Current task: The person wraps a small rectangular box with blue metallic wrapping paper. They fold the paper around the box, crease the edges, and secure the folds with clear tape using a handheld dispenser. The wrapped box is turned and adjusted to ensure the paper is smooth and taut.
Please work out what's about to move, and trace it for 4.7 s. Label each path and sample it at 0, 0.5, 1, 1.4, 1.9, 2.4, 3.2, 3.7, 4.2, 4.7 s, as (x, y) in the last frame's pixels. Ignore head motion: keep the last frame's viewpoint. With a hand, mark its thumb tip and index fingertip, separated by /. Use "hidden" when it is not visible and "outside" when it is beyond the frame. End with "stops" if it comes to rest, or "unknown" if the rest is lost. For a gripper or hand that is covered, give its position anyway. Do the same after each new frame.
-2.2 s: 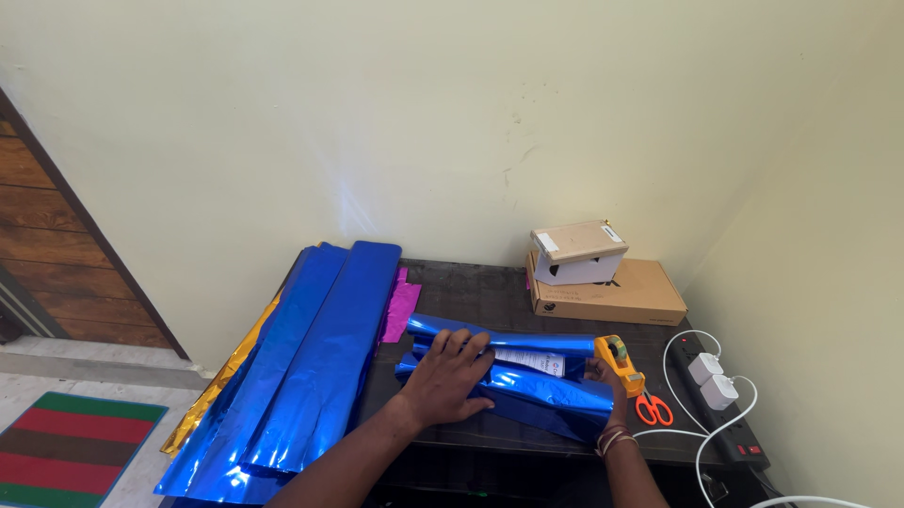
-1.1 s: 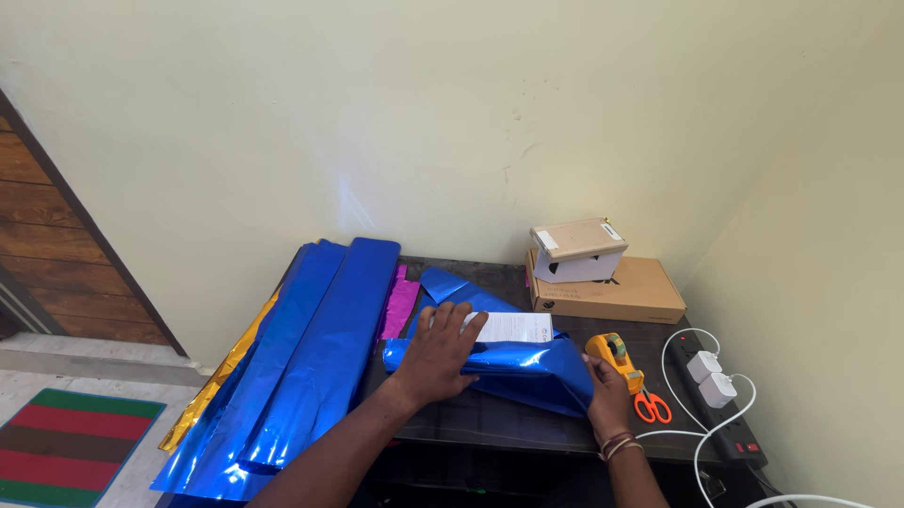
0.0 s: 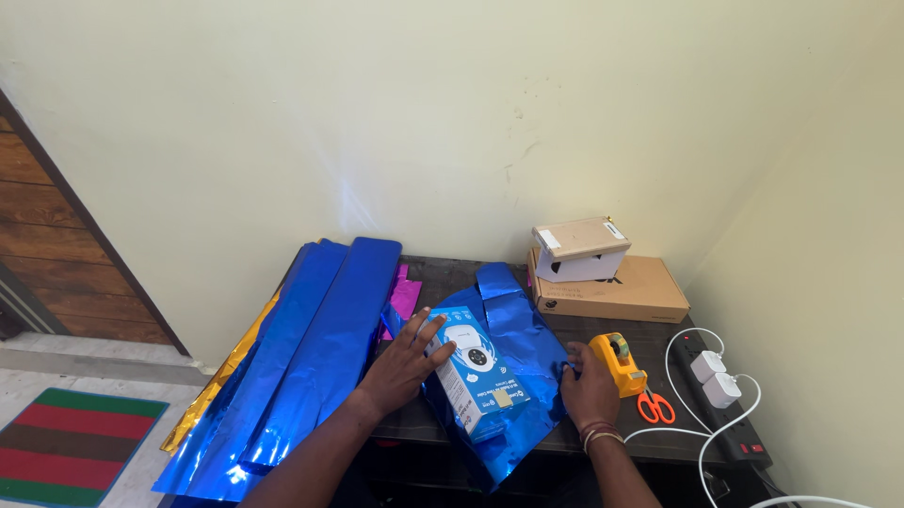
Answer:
small blue and white product box: (477, 367) (471, 353) (467, 347) (463, 345) (459, 349) (460, 343) (480, 344) (478, 340) (480, 331) (480, 331)
blue metallic wrapping sheet: (523, 356) (519, 353) (523, 359) (522, 358) (518, 361) (527, 346) (535, 349) (544, 347) stops
left hand: (423, 361)/(454, 345) (405, 364)/(445, 333) (455, 352)/(419, 313) (464, 361)/(417, 318) (466, 368)/(447, 333) (474, 366)/(449, 322) (503, 405)/(443, 361) (502, 409)/(445, 359) (493, 400)/(444, 354) (451, 378)/(442, 356)
right hand: (563, 367)/(569, 346) (534, 372)/(553, 354) (548, 363)/(574, 343) (583, 349)/(585, 331) (560, 358)/(576, 341) (589, 328)/(598, 314) (572, 342)/(584, 314) (461, 386)/(499, 337) (476, 366)/(514, 329) (476, 364)/(511, 333)

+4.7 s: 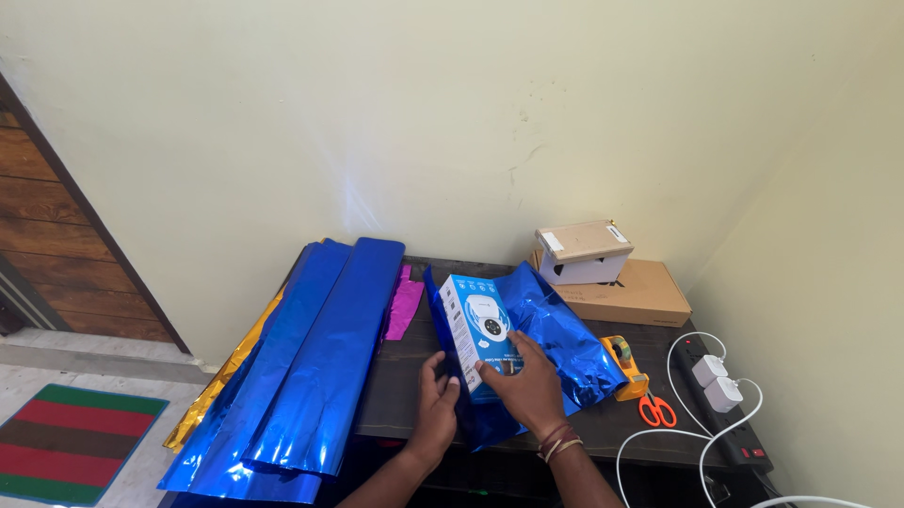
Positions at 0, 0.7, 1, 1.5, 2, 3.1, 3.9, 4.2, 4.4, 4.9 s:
small blue and white product box: (483, 332) (464, 339) (455, 342) stops
blue metallic wrapping sheet: (551, 350) (537, 347) (534, 347) (532, 347) (535, 348) (526, 336) stops
left hand: (454, 378)/(444, 356) (437, 381)/(436, 360) (421, 362)/(413, 346) (419, 355)/(415, 348) (418, 352)/(426, 350) (441, 340)/(421, 347) (447, 338)/(413, 345) (444, 345)/(396, 341) (442, 344)/(409, 303) (464, 353)/(462, 341)
right hand: (479, 365)/(514, 335) (456, 382)/(493, 340) (444, 389)/(481, 339) (448, 389)/(487, 334) (434, 414)/(475, 349) (454, 390)/(482, 338) (495, 389)/(491, 370) (493, 390)/(486, 373) (496, 391)/(490, 373) (503, 383)/(500, 373)

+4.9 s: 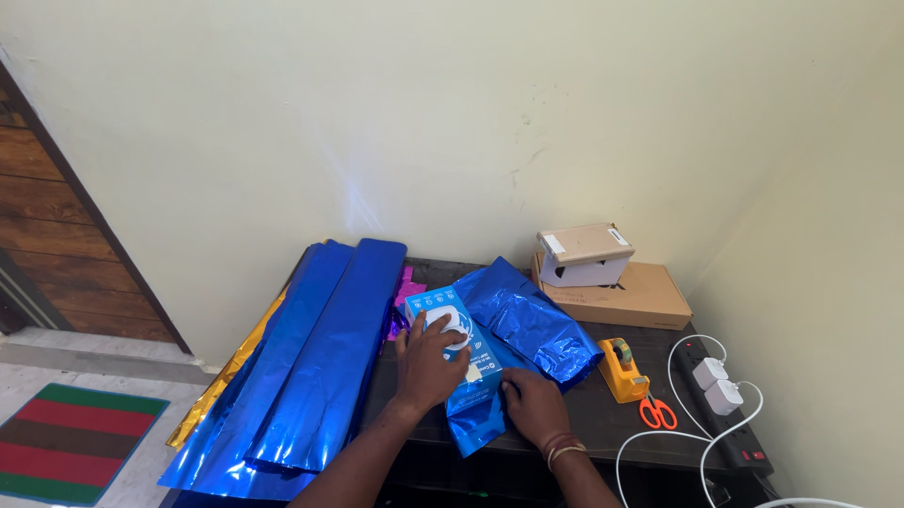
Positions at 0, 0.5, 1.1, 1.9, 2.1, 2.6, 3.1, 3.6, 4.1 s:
small blue and white product box: (458, 343) (456, 342) (450, 330) (407, 298) (407, 296) hidden hidden hidden hidden
blue metallic wrapping sheet: (521, 339) (518, 345) (501, 325) (456, 337) (459, 337) (458, 340) (445, 337) (441, 338) (436, 338)
left hand: (466, 354)/(464, 342) (469, 354)/(463, 344) (471, 355)/(466, 342) (443, 347)/(434, 324) (431, 337)/(439, 321) (414, 326)/(415, 342) (402, 348)/(381, 333) (384, 322)/(400, 320) (387, 321)/(375, 313)
right hand: (505, 384)/(502, 374) (582, 355)/(578, 348) (542, 322)/(541, 311) (451, 400)/(435, 369) (452, 404)/(435, 371) (424, 411)/(434, 376) (443, 385)/(448, 361) (447, 392)/(444, 366) (437, 380)/(451, 351)

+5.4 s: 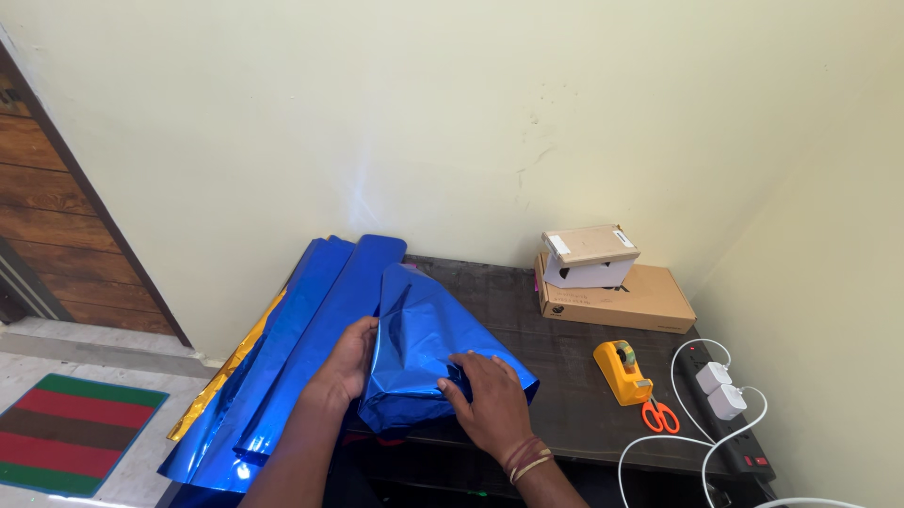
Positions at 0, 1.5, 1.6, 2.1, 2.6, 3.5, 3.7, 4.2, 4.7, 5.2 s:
blue metallic wrapping sheet: (435, 344) (442, 343) (442, 343) (445, 342) (445, 345) (446, 346) (447, 346) (452, 341) (489, 344) (492, 347)
left hand: (380, 319)/(406, 327) (416, 344)/(428, 315) (412, 343)/(418, 307) (405, 347)/(404, 299) (414, 350)/(437, 323) (403, 359)/(431, 325) (405, 362)/(431, 326) (414, 348)/(429, 315) (423, 375)/(456, 332) (428, 354)/(461, 332)
right hand: (440, 381)/(452, 360) (462, 397)/(448, 364) (461, 397)/(448, 363) (462, 397)/(447, 365) (452, 404)/(477, 348) (453, 409)/(525, 341) (455, 405)/(520, 340) (466, 392)/(529, 336) (543, 356)/(542, 350) (583, 336)/(551, 347)

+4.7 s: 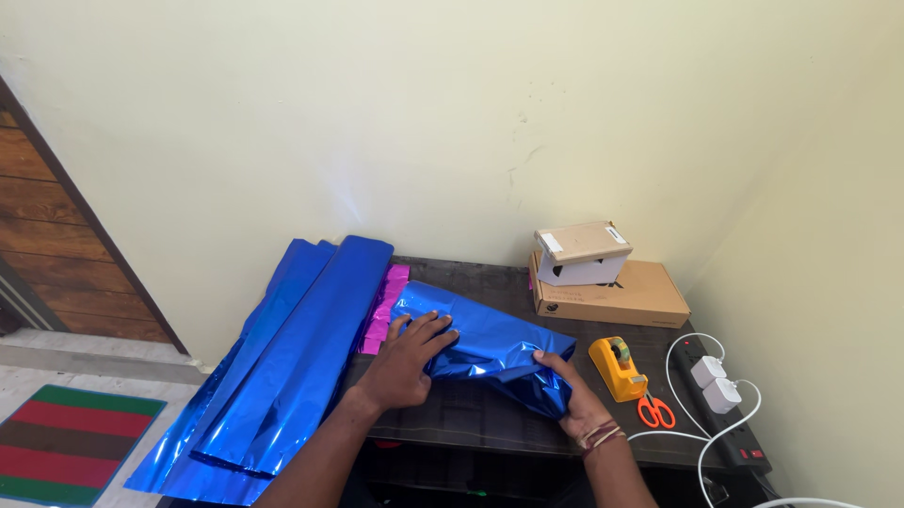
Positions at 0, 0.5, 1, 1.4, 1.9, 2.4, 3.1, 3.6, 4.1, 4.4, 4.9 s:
left hand: (421, 377)/(454, 334) (426, 357)/(459, 334) (437, 355)/(464, 332) (439, 355)/(462, 325) (438, 353)/(460, 332) (441, 370)/(457, 333) (424, 357)/(431, 351) (473, 367)/(487, 338) (465, 349)/(482, 337) stops
right hand: (542, 357)/(541, 351) (582, 336)/(551, 347) (518, 380)/(554, 343) (546, 366)/(548, 356) (538, 386)/(546, 361) (519, 387)/(511, 372) (520, 386)/(513, 374) (523, 384)/(513, 372) (573, 379)/(588, 366) (579, 369)/(601, 362) (547, 370)/(561, 372)

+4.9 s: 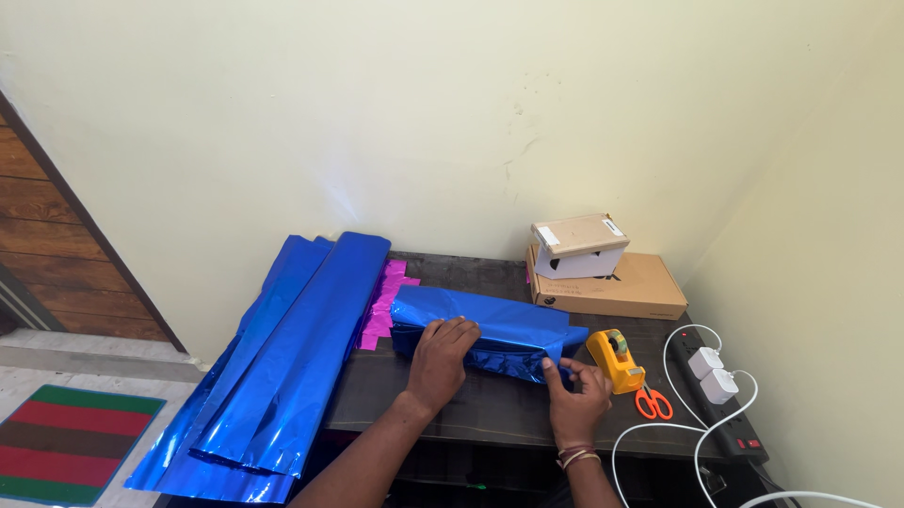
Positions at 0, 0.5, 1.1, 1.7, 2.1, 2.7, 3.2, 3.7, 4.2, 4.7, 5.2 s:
left hand: (457, 345)/(477, 330) (477, 366)/(476, 328) (463, 339)/(474, 328) (453, 343)/(475, 328) (449, 340)/(456, 339) (448, 343)/(454, 345) (454, 343)/(457, 343) (454, 343)/(457, 341) (455, 342)/(459, 339) (462, 342)/(463, 341) (455, 352)/(459, 349)
right hand: (543, 364)/(557, 366) (554, 363)/(560, 367) (515, 376)/(530, 358) (512, 352)/(510, 347) (514, 354)/(512, 348) (521, 366)/(518, 359) (527, 364)/(519, 353) (528, 366)/(522, 351) (531, 357)/(525, 347) (530, 362)/(525, 355) (529, 367)/(522, 359)

